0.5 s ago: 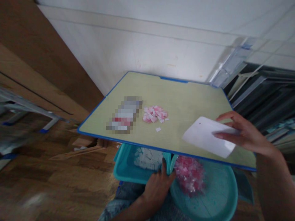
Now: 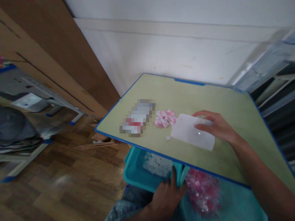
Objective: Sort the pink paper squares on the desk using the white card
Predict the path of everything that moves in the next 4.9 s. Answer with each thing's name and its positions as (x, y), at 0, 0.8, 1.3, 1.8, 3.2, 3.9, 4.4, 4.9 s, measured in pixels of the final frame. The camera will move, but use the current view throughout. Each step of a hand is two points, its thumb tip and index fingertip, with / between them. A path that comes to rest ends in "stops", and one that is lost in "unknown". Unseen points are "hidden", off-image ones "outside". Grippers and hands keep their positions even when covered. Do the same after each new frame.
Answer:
white plastic card: (193, 131) (182, 143) (187, 135) (206, 118) (209, 134) (201, 134) (210, 136) (207, 140)
small pale paper square: (168, 138) (159, 151) hidden hidden hidden hidden hidden hidden
right hand: (195, 126)/(192, 118) (185, 137)/(181, 128) (193, 132)/(188, 122) (212, 122)/(207, 119) (223, 136)/(214, 135) (213, 135)/(204, 134) (221, 135)/(211, 134) (219, 138)/(209, 138)

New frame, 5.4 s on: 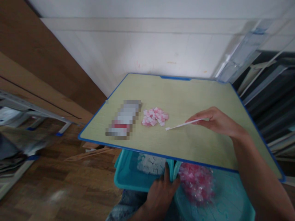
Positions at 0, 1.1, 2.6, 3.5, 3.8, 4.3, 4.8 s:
white plastic card: (188, 123) (211, 142) (213, 139) (190, 122) (178, 133) (173, 138) (185, 122)
small pale paper square: (167, 128) (169, 128) (169, 128) (169, 128) (157, 144) hidden hidden
right hand: (194, 124)/(186, 123) (219, 139)/(213, 140) (221, 136)/(216, 137) (193, 118)/(189, 109) (181, 129)/(176, 121) (177, 134)/(171, 123) (189, 117)/(185, 109)

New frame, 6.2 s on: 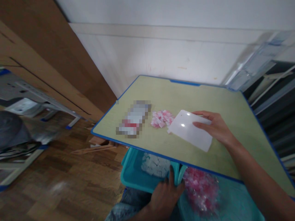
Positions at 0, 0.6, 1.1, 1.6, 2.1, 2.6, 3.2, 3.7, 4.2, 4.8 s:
white plastic card: (191, 130) (183, 142) (192, 137) (185, 142) (183, 146) (191, 126) (193, 139) (186, 126) (188, 135) (181, 146)
small pale paper square: (169, 131) (161, 147) (162, 145) (161, 147) (157, 155) stops
small pale paper square: hidden hidden hidden hidden hidden hidden (169, 126) (169, 126) (171, 142) hidden
right hand: (195, 124)/(192, 116) (187, 134)/(181, 125) (193, 129)/(189, 121) (187, 134)/(182, 125) (184, 139)/(178, 130) (197, 130)/(190, 126) (207, 137)/(201, 144) (200, 128)/(191, 129) (203, 133)/(193, 138) (197, 144)/(187, 152)

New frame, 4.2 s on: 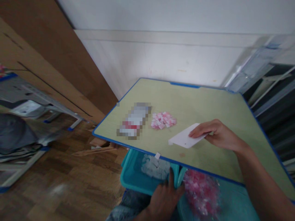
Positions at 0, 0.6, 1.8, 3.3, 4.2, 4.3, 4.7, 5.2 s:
white plastic card: (187, 136) (180, 148) (189, 124) (193, 132) (192, 131) (189, 134) (187, 142) (192, 146)
small pale paper square: hidden hidden (171, 129) (175, 136) hidden hidden hidden hidden
translucent pink scraps: hidden hidden (175, 129) (178, 132) (175, 143) (174, 143) hidden hidden
right hand: (202, 135)/(192, 139) (197, 145)/(187, 153) (206, 126)/(195, 127) (212, 130)/(199, 134) (212, 130)/(200, 134) (208, 132)/(197, 137) (204, 139)/(194, 148) (211, 140)/(200, 150)

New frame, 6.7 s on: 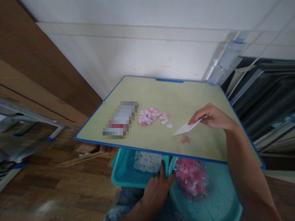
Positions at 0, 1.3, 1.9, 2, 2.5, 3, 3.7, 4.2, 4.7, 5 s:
white plastic card: (188, 126) (205, 132) (209, 145) (211, 147) (191, 108) (178, 128) (172, 135) (171, 137) (185, 111) (185, 114)
translucent pink scraps: (185, 140) (202, 146) (203, 162) hidden hidden hidden hidden hidden hidden hidden
small pale paper square: (170, 126) (170, 126) (170, 126) (170, 126) (170, 126) (162, 136) (150, 152) (150, 153) hidden hidden
right hand: (200, 121)/(190, 126) (206, 127)/(201, 126) (214, 144)/(205, 134) (218, 149)/(207, 138) (197, 109)/(200, 105) (179, 125)/(178, 124) (171, 130)/(172, 129) (170, 132)/(171, 131) (188, 111)/(188, 108) (189, 115)/(186, 113)

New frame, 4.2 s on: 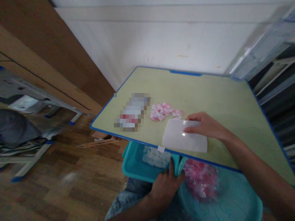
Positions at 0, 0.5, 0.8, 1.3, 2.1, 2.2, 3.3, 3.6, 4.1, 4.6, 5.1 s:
white plastic card: (185, 136) (203, 109) (203, 112) (201, 118) (206, 129) (208, 129) (204, 116) (203, 118) (208, 118) (208, 117) (208, 122)
small pale paper square: (178, 118) (178, 118) (177, 119) (177, 125) (178, 125) (178, 125) (178, 125) (179, 123) (180, 124) (182, 126) (181, 127)
right hand: (185, 131)/(184, 130) (209, 109)/(208, 106) (209, 115)/(205, 111) (207, 120)/(201, 118) (215, 130)/(205, 129) (214, 129)/(205, 128) (207, 120)/(200, 118) (207, 121)/(198, 118) (211, 121)/(204, 119) (211, 121)/(204, 119) (214, 125)/(207, 122)

